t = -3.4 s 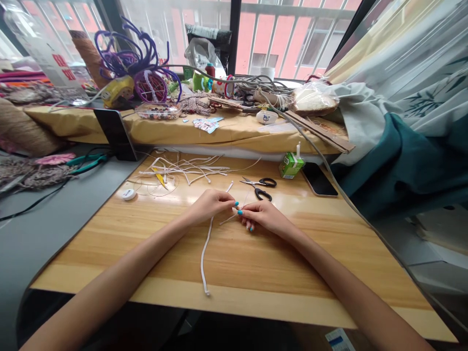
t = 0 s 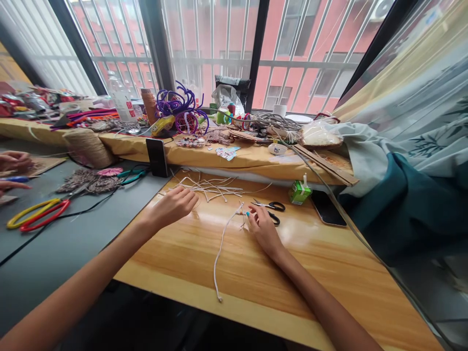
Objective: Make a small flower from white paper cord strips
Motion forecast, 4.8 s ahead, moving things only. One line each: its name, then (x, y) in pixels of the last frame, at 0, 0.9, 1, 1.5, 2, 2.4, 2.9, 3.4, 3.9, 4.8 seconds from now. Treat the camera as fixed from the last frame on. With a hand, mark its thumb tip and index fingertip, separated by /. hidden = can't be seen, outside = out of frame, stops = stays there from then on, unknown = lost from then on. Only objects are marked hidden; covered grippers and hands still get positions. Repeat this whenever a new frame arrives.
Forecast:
yellow tweezers: hidden (261, 216) (262, 216) (264, 221) (272, 217) (260, 225) (261, 223) (270, 223) stops
left hand: (196, 200)/(198, 202) (245, 219)/(243, 214) (243, 216)/(242, 214) (240, 209)/(242, 211) (237, 193)/(248, 206) (255, 218)/(253, 223) (250, 214)/(245, 222) (247, 209)/(242, 218) (246, 210)/(241, 219) (249, 218)/(245, 225)
right hand: (250, 215)/(246, 207) (267, 211)/(260, 204) (266, 212)/(260, 207) (254, 222)/(252, 227) (260, 214)/(264, 226) (248, 224)/(249, 235) (250, 224)/(251, 229) (258, 225)/(248, 218) (258, 224)/(249, 219) (256, 226)/(252, 230)

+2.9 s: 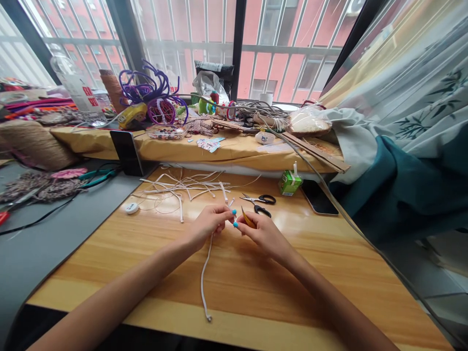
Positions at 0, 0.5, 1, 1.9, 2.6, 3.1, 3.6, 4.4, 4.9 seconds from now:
small white paper cord flower: (230, 209) (227, 205) (229, 206) (232, 212) (236, 219) (235, 213) (236, 208) (231, 205) (226, 211)
yellow tweezers: (249, 221) (262, 220) (262, 222) (263, 222) hidden hidden (264, 222) (261, 219) (257, 221)
left hand: (237, 211)/(232, 220) (233, 205)/(228, 215) (232, 207)/(228, 218) (237, 215)/(233, 223) (240, 225)/(239, 226) (237, 216)/(235, 219) (239, 217)/(239, 214) (233, 212)/(227, 199) (226, 202)/(227, 205)
right hand: (237, 222)/(239, 228) (247, 222)/(236, 216) (247, 222)/(237, 216) (244, 224)/(240, 228) (248, 226)/(245, 235) (243, 219)/(241, 221) (248, 217)/(240, 214) (248, 219)/(244, 221) (239, 228)/(236, 225)

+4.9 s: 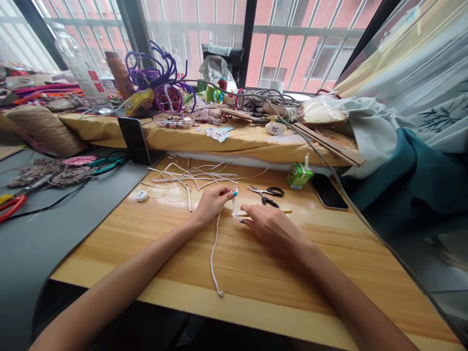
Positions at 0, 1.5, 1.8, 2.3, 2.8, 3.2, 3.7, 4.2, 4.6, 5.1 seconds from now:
small white paper cord flower: (235, 202) (237, 203) (236, 203) (236, 202) (238, 202) (240, 207) (240, 207) (241, 207) (241, 206) (242, 213)
yellow tweezers: (266, 213) (261, 212) (260, 210) (261, 209) (263, 207) (263, 211) hidden hidden hidden (258, 221)
left hand: (236, 193)/(236, 196) (236, 195)/(237, 198) (236, 195)/(237, 200) (237, 195)/(237, 199) (238, 197)/(238, 201) (240, 199)/(239, 204) (239, 200)/(237, 205) (239, 201)/(239, 205) (239, 201)/(238, 204) (243, 209)/(244, 214)
right hand: (248, 219)/(245, 216) (248, 212)/(244, 214) (246, 212)/(244, 210) (248, 211)/(242, 210) (250, 208)/(245, 209) (248, 212)/(245, 213) (248, 212)/(244, 211) (252, 208)/(243, 209) (246, 208)/(242, 206) (247, 218)/(250, 219)

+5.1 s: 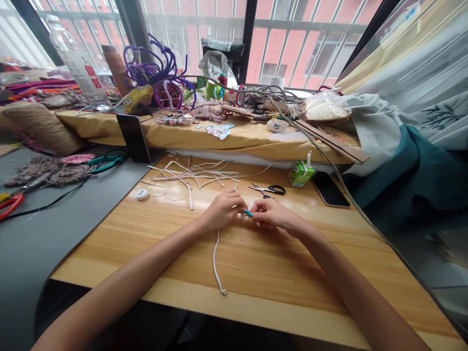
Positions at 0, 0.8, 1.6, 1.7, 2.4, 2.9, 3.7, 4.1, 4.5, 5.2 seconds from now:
small white paper cord flower: (244, 212) (248, 209) (248, 205) (248, 205) (249, 205) (247, 201) (239, 206) (238, 205) (238, 200) (248, 203)
yellow tweezers: (260, 219) hidden (262, 201) (259, 202) (262, 202) (260, 207) (256, 219) (266, 222) (266, 215) (266, 205)
left hand: (245, 207)/(246, 212) (246, 206)/(245, 209) (246, 199)/(242, 204) (249, 201)/(244, 207) (248, 201)/(250, 204) (244, 196)/(248, 197) (236, 197)/(230, 207) (237, 191)/(224, 203) (237, 187)/(229, 199) (247, 208)/(244, 215)
right hand: (249, 216)/(251, 217) (250, 208)/(252, 212) (255, 202)/(254, 203) (250, 205)/(250, 210) (252, 202)/(256, 212) (251, 208)/(252, 217) (250, 225)/(253, 234) (251, 223)/(251, 232) (255, 215)/(257, 222) (252, 203)/(250, 203)

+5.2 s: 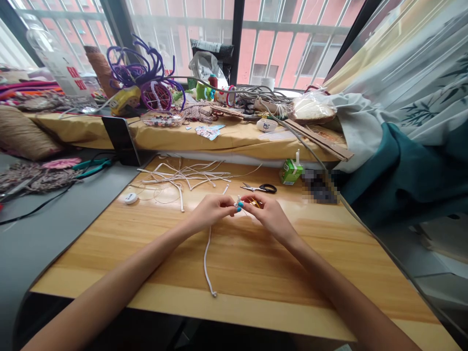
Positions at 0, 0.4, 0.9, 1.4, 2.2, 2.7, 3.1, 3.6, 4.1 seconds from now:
small white paper cord flower: (238, 203) (241, 207) (240, 210) (241, 207) (239, 203) (239, 203) (233, 204) (229, 196) (227, 196)
yellow tweezers: (256, 204) (256, 201) (256, 204) (258, 201) (262, 217) (258, 213) (248, 206) (250, 208) (256, 203)
left hand: (238, 208)/(235, 215) (239, 206)/(241, 209) (236, 209)/(240, 211) (239, 208)/(241, 212) (235, 204)/(239, 205) (238, 203)/(240, 213) (234, 197)/(234, 201) (234, 200)/(232, 200) (231, 199)/(230, 198)
right hand: (242, 202)/(240, 202) (244, 202)/(242, 206) (241, 205)/(239, 208) (245, 201)/(242, 204) (243, 209)/(242, 211) (242, 206)/(246, 215) (237, 209)/(237, 211) (241, 207)/(237, 209) (247, 208)/(238, 203)

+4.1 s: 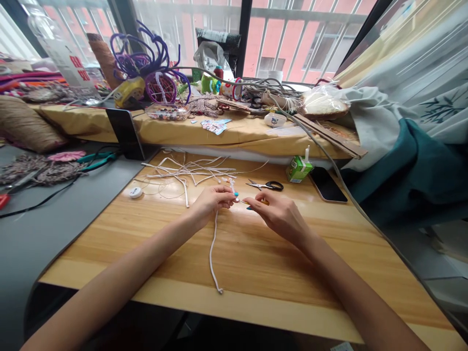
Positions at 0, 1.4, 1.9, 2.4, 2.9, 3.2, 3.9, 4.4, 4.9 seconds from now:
small white paper cord flower: (234, 193) (241, 202) (244, 203) (236, 195) (237, 196) (237, 197) (242, 200) (241, 200) (238, 199)
yellow tweezers: (263, 201) (271, 205) stops
left hand: (238, 196)/(236, 195) (244, 206)/(242, 206) (245, 210)/(248, 208) (239, 198)/(240, 197) (241, 200)/(239, 199) (241, 201)/(239, 200) (245, 206)/(245, 205) (243, 203)/(246, 195) (241, 201)/(242, 185)
right hand: (254, 205)/(244, 200) (250, 208)/(248, 212) (252, 212)/(252, 220) (252, 205)/(246, 198) (251, 205)/(247, 201) (253, 205)/(248, 203) (253, 208)/(252, 213) (254, 206)/(254, 213) (251, 206)/(245, 201)

